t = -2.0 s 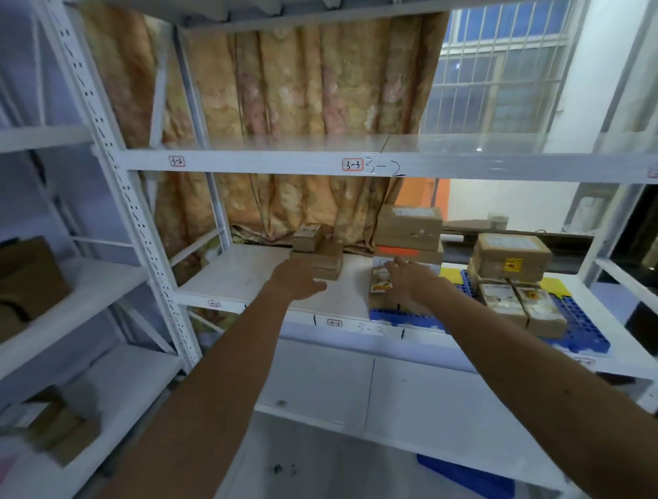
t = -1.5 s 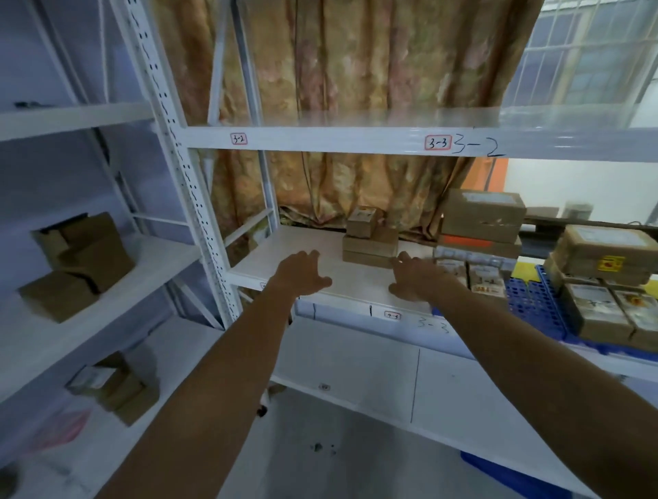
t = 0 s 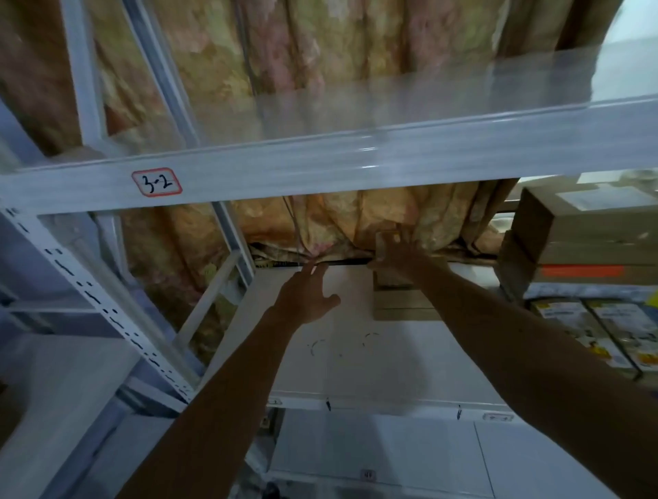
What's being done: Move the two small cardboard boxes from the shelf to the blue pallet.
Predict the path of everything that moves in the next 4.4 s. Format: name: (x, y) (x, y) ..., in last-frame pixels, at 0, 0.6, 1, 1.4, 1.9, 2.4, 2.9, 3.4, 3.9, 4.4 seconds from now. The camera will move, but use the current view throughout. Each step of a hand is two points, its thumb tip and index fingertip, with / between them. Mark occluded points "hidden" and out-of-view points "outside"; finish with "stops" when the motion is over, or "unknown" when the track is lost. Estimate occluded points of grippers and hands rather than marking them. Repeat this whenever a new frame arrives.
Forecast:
small cardboard box with white and yellow label: (392, 252) (403, 251) (455, 260) outside hidden hidden outside outside outside outside
left hand: (341, 294)/(324, 261) (338, 288)/(326, 251) (372, 294)/(370, 249) (515, 390)/(513, 330) outside outside outside outside outside outside
right hand: (367, 262)/(382, 231) (378, 267)/(390, 235) (429, 281)/(451, 233) outside unknown

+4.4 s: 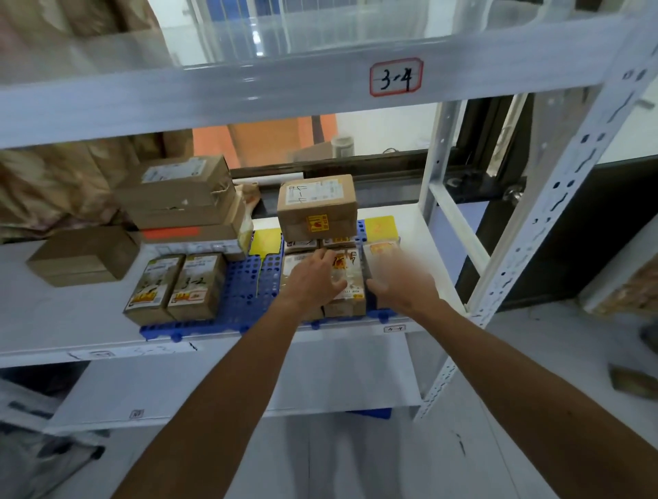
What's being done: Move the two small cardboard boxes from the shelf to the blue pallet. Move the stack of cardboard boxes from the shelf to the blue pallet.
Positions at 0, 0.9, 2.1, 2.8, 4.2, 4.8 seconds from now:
left hand: (345, 277)/(338, 255) (295, 269)/(268, 239) outside outside (29, 274)/(32, 233) (52, 276)/(53, 241)
right hand: (369, 279)/(384, 256) (338, 253)/(340, 226) outside (42, 293)/(62, 246) (80, 276)/(85, 230) (84, 275)/(89, 232)

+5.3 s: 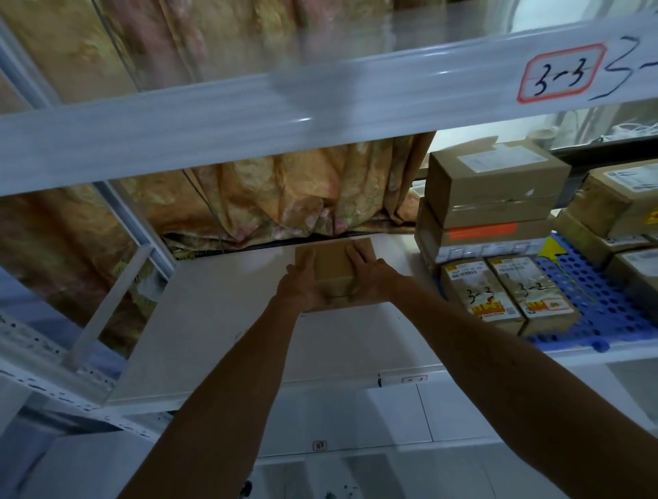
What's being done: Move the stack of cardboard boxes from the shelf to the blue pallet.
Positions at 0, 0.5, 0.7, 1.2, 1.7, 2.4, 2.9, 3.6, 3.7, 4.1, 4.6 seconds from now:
stack of plain brown cardboard boxes: (334, 273) (343, 285) (345, 292) (346, 278) (459, 293) (579, 246) (538, 257) (524, 263) (523, 263) (523, 262) (548, 263)
left hand: (333, 296)/(306, 253) (344, 314)/(307, 261) (346, 317)/(302, 269) (348, 310)/(300, 235) (452, 346)/(413, 238) (558, 292)/(541, 205) (527, 289)/(510, 231) (527, 298)/(499, 236) (521, 300)/(498, 238) (531, 302)/(500, 239) (551, 309)/(515, 225)
right hand: (347, 301)/(349, 246) (367, 304)/(360, 255) (366, 308)/(362, 260) (380, 306)/(378, 236) (515, 350)/(537, 253) (631, 299)/(642, 208) (582, 292)/(571, 222) (573, 296)/(557, 233) (572, 295)/(557, 232) (571, 295)/(553, 234) (594, 305)/(585, 225)

